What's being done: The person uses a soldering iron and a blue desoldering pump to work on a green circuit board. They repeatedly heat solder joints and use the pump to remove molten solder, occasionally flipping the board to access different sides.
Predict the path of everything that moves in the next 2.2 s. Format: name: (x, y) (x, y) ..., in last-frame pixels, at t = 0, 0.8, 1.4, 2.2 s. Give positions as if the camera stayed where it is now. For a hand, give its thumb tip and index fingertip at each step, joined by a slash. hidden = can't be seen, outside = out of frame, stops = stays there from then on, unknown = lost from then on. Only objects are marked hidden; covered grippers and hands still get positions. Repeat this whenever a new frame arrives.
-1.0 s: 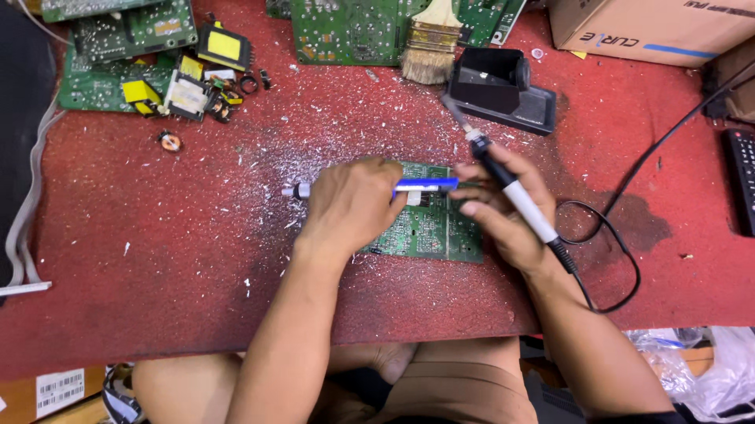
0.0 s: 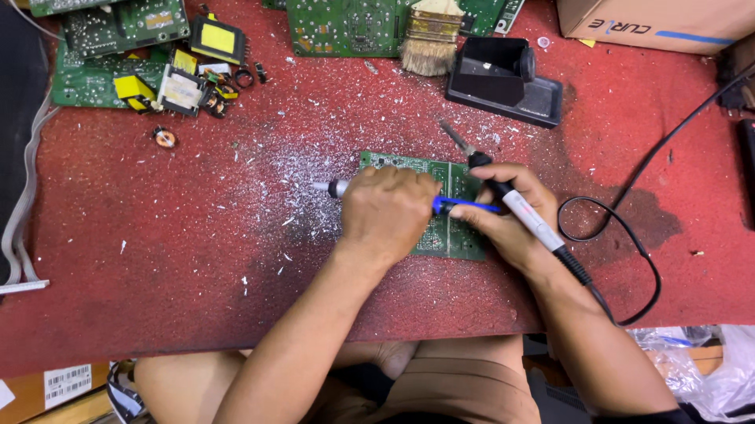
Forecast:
blue desoldering pump: (407, 198) (376, 183) (408, 191) (258, 110)
black and white soldering iron: (512, 198) (504, 199) (509, 196) (549, 161)
left hand: (426, 188)/(416, 197) (396, 183)/(389, 183) (456, 215)/(423, 193) (223, 106)/(294, 116)
right hand: (454, 209)/(479, 168) (454, 214)/(474, 173) (453, 209)/(479, 169) (542, 149)/(518, 124)

